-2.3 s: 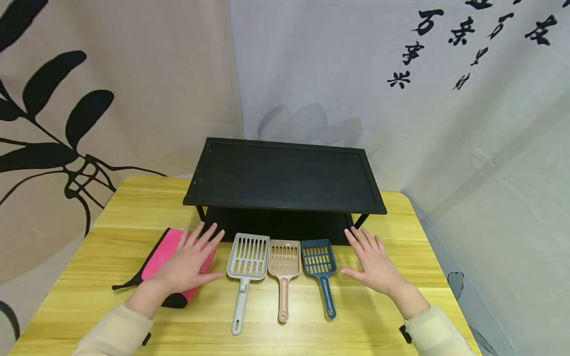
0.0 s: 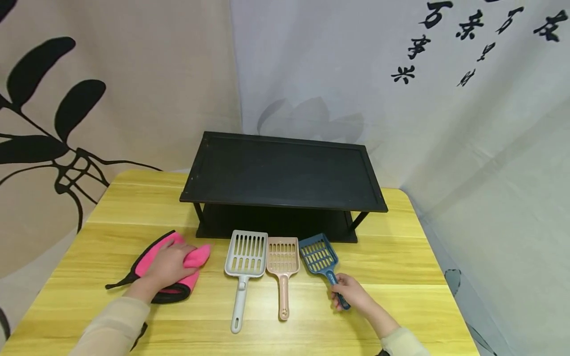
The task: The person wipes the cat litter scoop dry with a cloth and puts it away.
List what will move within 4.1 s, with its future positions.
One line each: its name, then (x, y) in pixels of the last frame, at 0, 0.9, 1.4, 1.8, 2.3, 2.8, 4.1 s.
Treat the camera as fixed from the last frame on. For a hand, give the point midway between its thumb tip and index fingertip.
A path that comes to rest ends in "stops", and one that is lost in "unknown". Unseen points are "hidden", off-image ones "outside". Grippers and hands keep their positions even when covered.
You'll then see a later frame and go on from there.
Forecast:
pink cloth with black trim: (169, 267) (170, 264) (195, 258) (204, 262) (219, 260) (247, 257) (256, 249)
blue litter scoop: (322, 262) (328, 254) (312, 259) (304, 262) (289, 263) (285, 268) (290, 252)
left hand: (193, 260) (184, 251) (204, 241) (216, 245) (234, 243) (265, 250) (275, 258)
right hand: (324, 286) (337, 277) (328, 278) (321, 277) (311, 273) (300, 274) (305, 263)

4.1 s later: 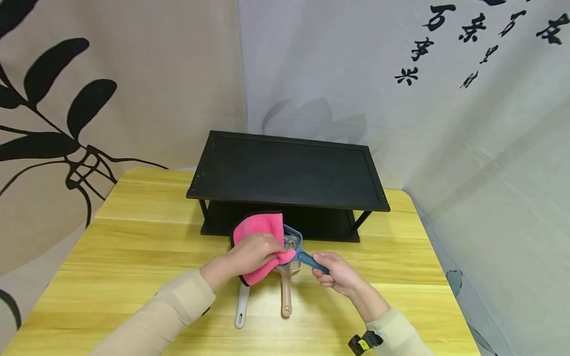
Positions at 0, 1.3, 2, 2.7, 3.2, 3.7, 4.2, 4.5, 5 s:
pink cloth with black trim: (260, 245) (260, 254) (249, 245) (231, 238) (234, 238) (255, 246) (248, 245) stops
blue litter scoop: (293, 249) (286, 271) (287, 259) stops
left hand: (279, 255) (283, 255) (266, 242) (244, 228) (250, 230) (272, 243) (264, 239) (258, 234) (260, 233)
right hand: (308, 261) (299, 271) (303, 266) (308, 272) (305, 272) (298, 270) (301, 270) stops

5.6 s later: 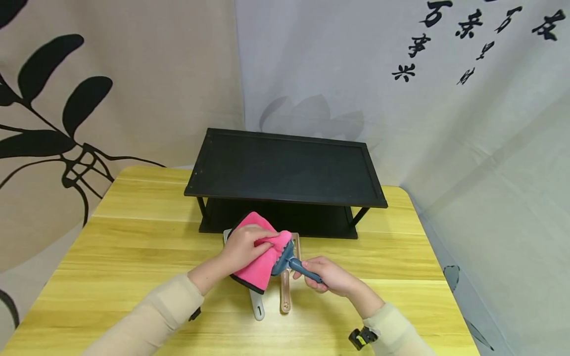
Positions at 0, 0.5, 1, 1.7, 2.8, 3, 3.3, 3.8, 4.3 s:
pink cloth with black trim: (257, 251) (247, 250) (254, 254) (246, 248) (230, 241) stops
blue litter scoop: (286, 259) (288, 257) (293, 249) (299, 243) (316, 203) (321, 192) (326, 186) (327, 182) (325, 181)
left hand: (271, 240) (256, 233) (267, 243) (248, 224) (228, 219) stops
right hand: (294, 272) (303, 273) (303, 264) (311, 265) (334, 225) (337, 213) (338, 207) (342, 207) (342, 214)

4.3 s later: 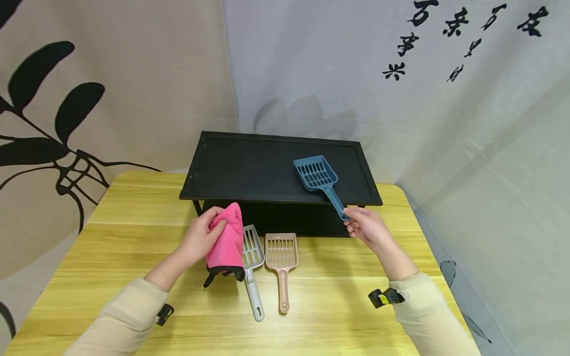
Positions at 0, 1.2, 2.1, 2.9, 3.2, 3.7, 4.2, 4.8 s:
pink cloth with black trim: (225, 241) (225, 243) (220, 239) (220, 239) (220, 240) (221, 239) (224, 238) (252, 251)
blue litter scoop: (320, 180) (330, 167) stops
beige litter scoop: (281, 261) (281, 261) (281, 261) (281, 261) (285, 261) (294, 257) (294, 253) (285, 253)
left hand: (222, 219) (223, 220) (216, 218) (216, 218) (216, 218) (218, 217) (223, 216) (261, 234)
right hand: (337, 213) (332, 201) (304, 252) (279, 277) (281, 273) (298, 263) (302, 258) (289, 257)

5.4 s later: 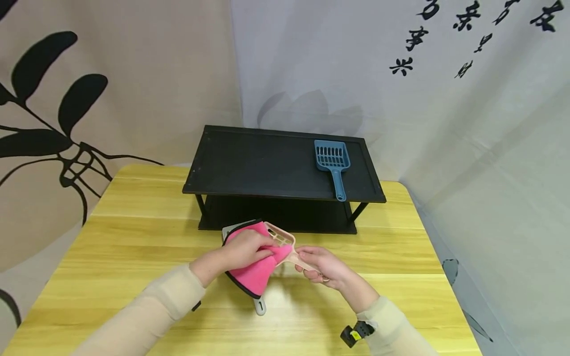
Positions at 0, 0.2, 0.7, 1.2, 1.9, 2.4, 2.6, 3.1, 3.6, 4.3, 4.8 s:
pink cloth with black trim: (255, 257) (252, 254) (241, 243) (262, 248) (257, 247) (252, 245) (243, 241) (235, 239) (248, 243) (249, 239) (244, 237)
left hand: (272, 252) (268, 249) (252, 224) (276, 235) (272, 237) (264, 228) (254, 217) (241, 217) (254, 222) (255, 220) (249, 216)
right hand: (288, 254) (290, 253) (299, 252) (289, 256) (289, 257) (292, 256) (295, 261) (302, 259) (300, 259) stops

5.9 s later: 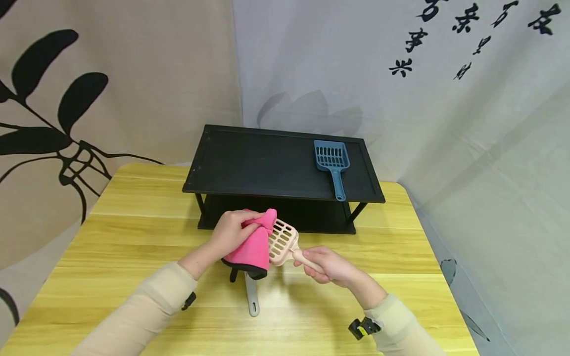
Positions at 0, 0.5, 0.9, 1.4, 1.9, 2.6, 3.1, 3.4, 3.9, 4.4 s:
pink cloth with black trim: (249, 244) (244, 243) (253, 250) (237, 241) (226, 235) (217, 232) (217, 233) (215, 235) stops
beige litter scoop: (287, 246) (290, 242) (291, 237) (287, 238) (284, 240) (287, 209) (292, 187) (294, 183) (293, 180) (297, 171)
left hand: (257, 221) (250, 224) (261, 233) (240, 219) (225, 212) (211, 213) (211, 211) (211, 214) stops
right hand: (293, 260) (302, 258) (298, 253) (298, 256) (301, 256) (304, 227) (303, 204) (304, 202) (308, 207) (304, 201)

